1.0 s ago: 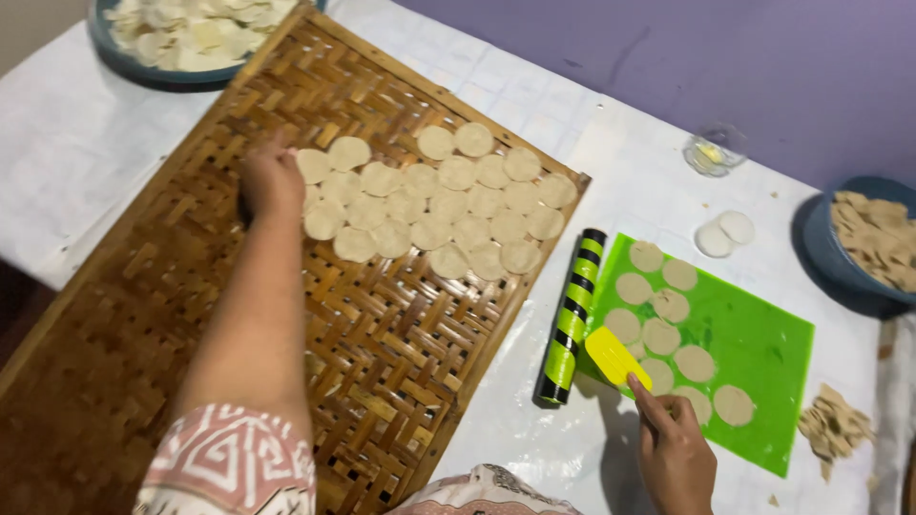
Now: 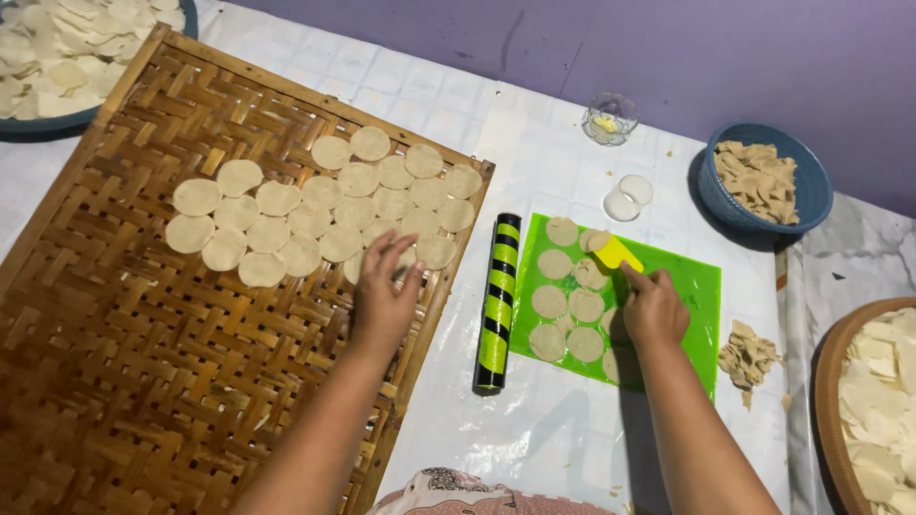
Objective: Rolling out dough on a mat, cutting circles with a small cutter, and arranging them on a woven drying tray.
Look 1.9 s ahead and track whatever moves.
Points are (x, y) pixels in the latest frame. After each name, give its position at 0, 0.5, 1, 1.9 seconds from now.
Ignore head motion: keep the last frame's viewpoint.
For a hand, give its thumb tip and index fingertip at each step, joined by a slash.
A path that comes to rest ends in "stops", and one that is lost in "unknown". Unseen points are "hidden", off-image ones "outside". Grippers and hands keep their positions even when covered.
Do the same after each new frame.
yellow plastic spatula: (617, 255) (499, 289) (502, 293) (580, 302)
round dough disc: (595, 240) (458, 277) (398, 229) (306, 156)
left hand: (423, 268)/(416, 235) (447, 274)/(450, 269) (274, 176)/(278, 169) (321, 165)/(290, 124)
right hand: (637, 293)/(622, 267) (539, 326)/(510, 298) (541, 334)/(520, 309) (615, 359)/(596, 324)

